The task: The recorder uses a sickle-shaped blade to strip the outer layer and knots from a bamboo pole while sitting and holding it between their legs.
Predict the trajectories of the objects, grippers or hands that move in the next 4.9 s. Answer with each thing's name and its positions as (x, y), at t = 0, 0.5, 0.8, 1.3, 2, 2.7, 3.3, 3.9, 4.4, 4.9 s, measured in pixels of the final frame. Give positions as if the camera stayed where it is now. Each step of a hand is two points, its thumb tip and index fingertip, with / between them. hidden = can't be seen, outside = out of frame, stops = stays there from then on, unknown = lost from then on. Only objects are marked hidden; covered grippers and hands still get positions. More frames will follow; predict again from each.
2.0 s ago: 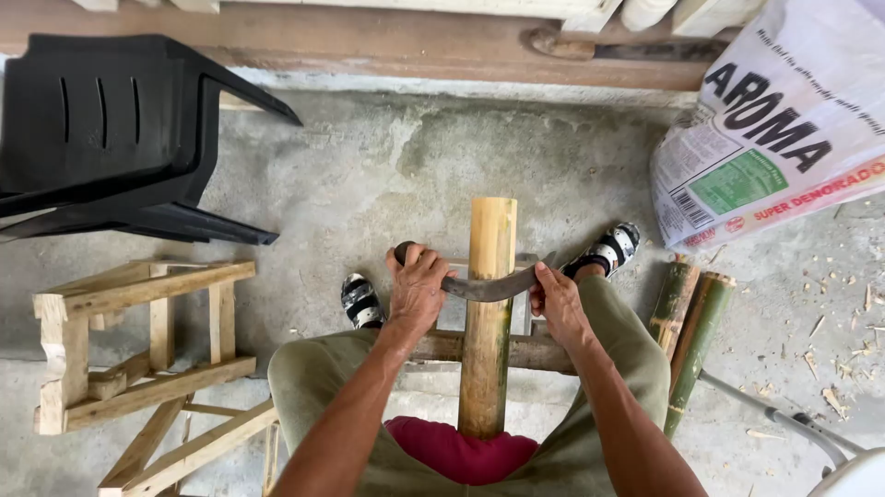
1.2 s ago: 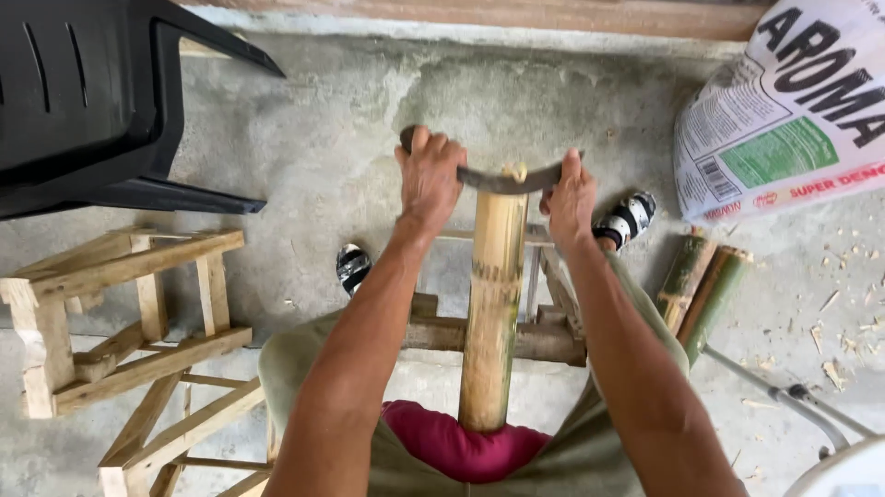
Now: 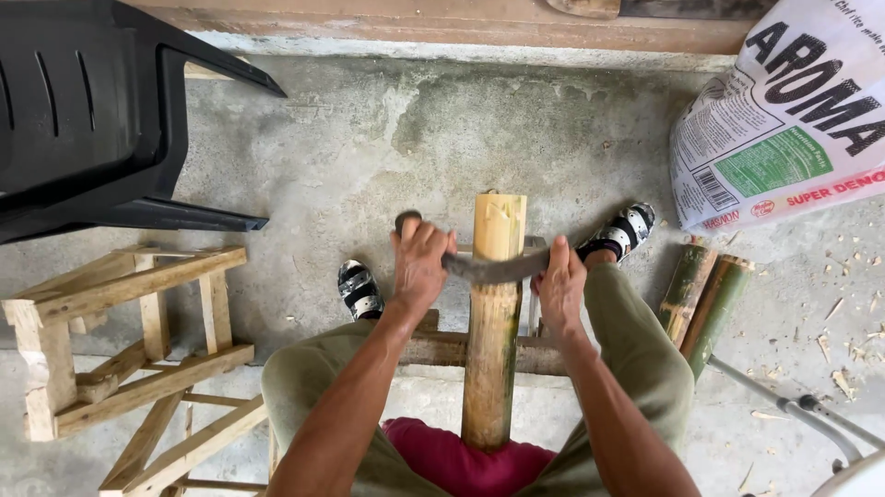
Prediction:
large dark curved blade: (487, 271) (485, 306) (490, 210) (478, 284) (479, 225) (482, 267) (482, 298) (480, 302) (488, 204) (487, 243)
left hand: (457, 237)/(447, 251) (454, 269)/(447, 281) (453, 188)/(454, 194) (448, 249)/(437, 265) (452, 197)/(451, 200) (455, 238)/(452, 244) (452, 280)/(449, 279) (451, 271)/(453, 272) (460, 183)/(457, 190) (460, 218)/(456, 222)
right hand: (562, 237)/(541, 258) (562, 267)/(544, 292) (567, 176)/(551, 197) (556, 250)/(540, 276) (554, 199)/(540, 220) (559, 240)/(539, 258) (555, 271)/(538, 294) (546, 265)/(532, 281) (559, 177)/(541, 200) (554, 216)/(537, 240)

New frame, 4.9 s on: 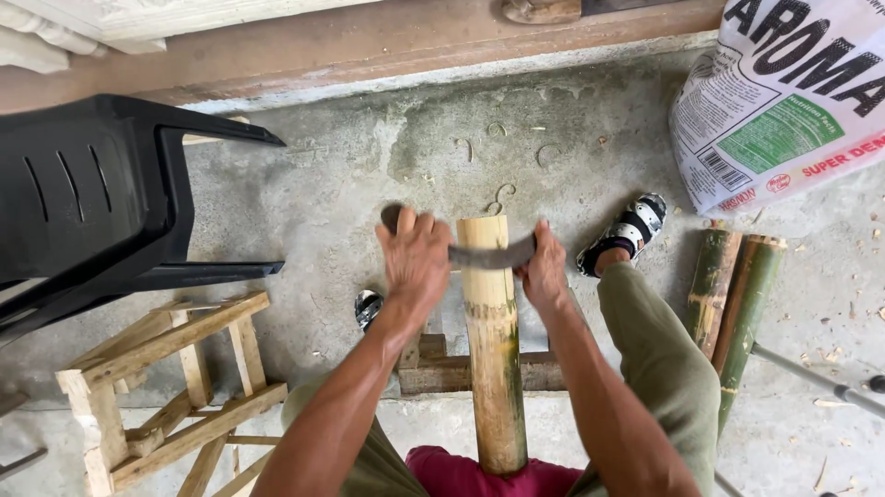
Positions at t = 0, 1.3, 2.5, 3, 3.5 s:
large dark curved blade: (477, 258) (479, 252) (478, 299) (478, 287) (475, 232)
left hand: (444, 238)/(441, 242) (445, 236)/(445, 236) (446, 275)/(436, 289) (443, 265)/(438, 281) (443, 214)/(437, 231)
right hand: (545, 221)/(531, 246) (543, 220)/(533, 243) (554, 255)/(539, 279) (553, 236)/(538, 259) (544, 171)/(536, 199)

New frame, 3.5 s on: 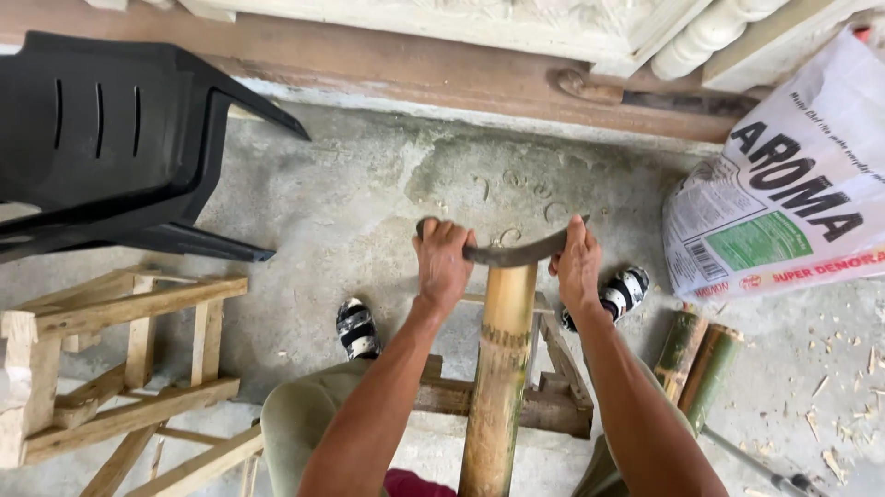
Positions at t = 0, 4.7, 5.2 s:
right hand: (576, 214)/(562, 238) outside outside/(543, 477)

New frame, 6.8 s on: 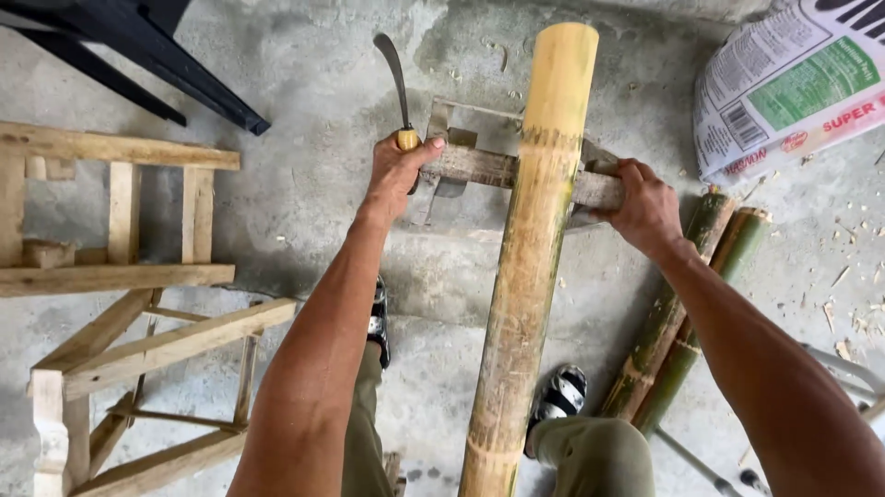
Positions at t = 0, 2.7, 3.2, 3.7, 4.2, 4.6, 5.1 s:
sickle with yellow handle: (401, 97) hidden hidden outside (361, 483) (540, 343) (566, 178)
scraped yellow bamboo pole: (526, 269) (540, 335) (550, 380) (556, 400) (542, 407) (541, 367) (541, 367)
weathered grey wooden sawhorse: (516, 173) (556, 203) stops
right hand: (588, 215)/(611, 173) (521, 307)/(590, 282) (516, 442)/(566, 415) (514, 469)/(568, 446) (501, 461)/(558, 441) (660, 442)/(679, 413) (602, 195)/(616, 195)

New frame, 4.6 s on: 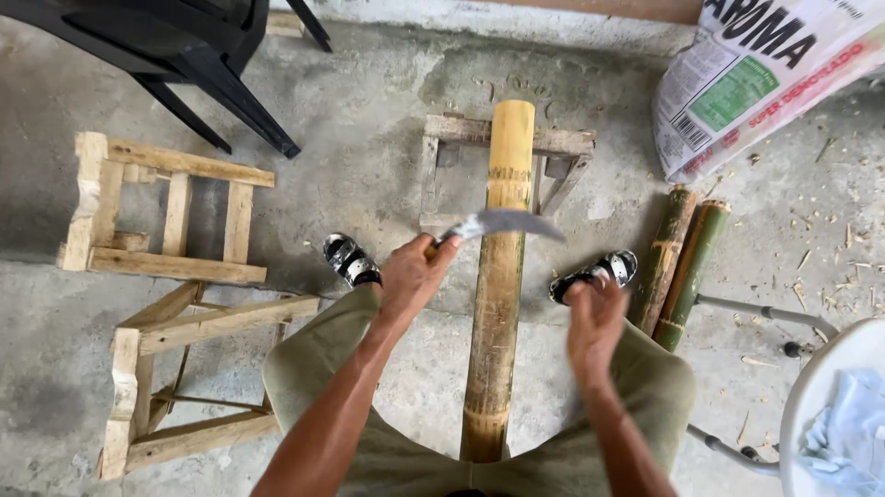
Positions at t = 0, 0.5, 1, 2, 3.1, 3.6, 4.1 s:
sickle with yellow handle: (491, 222) (508, 138) (515, 169) (491, 277) (502, 275) (496, 259) (508, 169)
left hand: (451, 241)/(435, 259) (497, 141)/(481, 153) (504, 172)/(479, 184) (470, 285)/(457, 287) (488, 280)/(471, 280) (478, 263)/(463, 265) (495, 174)/(477, 180)
right hand: (580, 287)/(597, 278) (534, 146)/(547, 150) (531, 181)/(553, 189) (524, 293)/(526, 289) (532, 284)/(544, 285) (524, 265)/(533, 271) (532, 180)/(548, 180)

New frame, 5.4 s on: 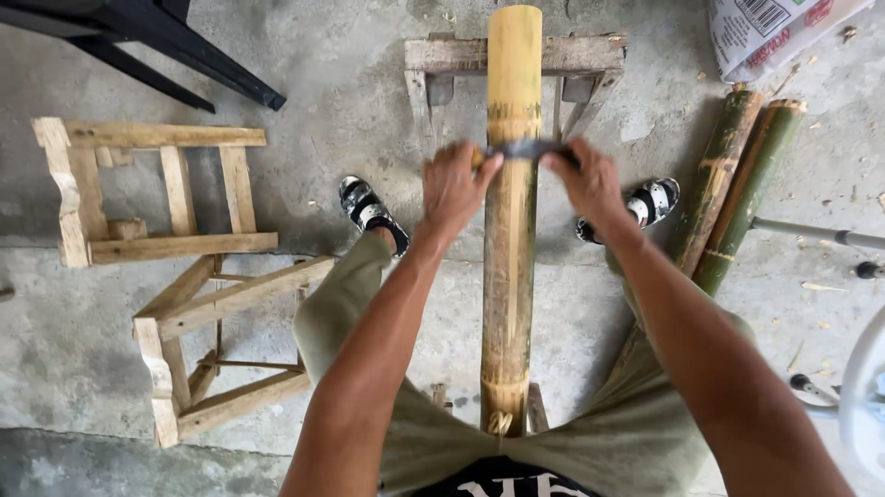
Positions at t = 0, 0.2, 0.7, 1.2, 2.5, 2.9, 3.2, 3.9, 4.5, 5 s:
sickle with yellow handle: (516, 148) (518, 69) (530, 141) (524, 292) (528, 146) (518, 302) (512, 305) (526, 145) (515, 337) (516, 287)
left hand: (500, 159)/(477, 164) (502, 77)/(480, 83) (514, 151)/(488, 150) (508, 303)/(488, 301) (512, 162)/(486, 161) (504, 313)/(483, 311) (499, 313)/(479, 315) (510, 153)/(486, 159) (502, 351)/(481, 346) (501, 295)/(482, 290)
right hand: (547, 157)/(559, 159) (543, 80)/(563, 83) (548, 152)/(574, 153) (559, 300)/(570, 308) (545, 161)/(567, 162) (548, 308)/(559, 314) (548, 318)/(556, 324) (547, 156)/(566, 158) (544, 345)/(557, 352) (544, 295)/(568, 302)

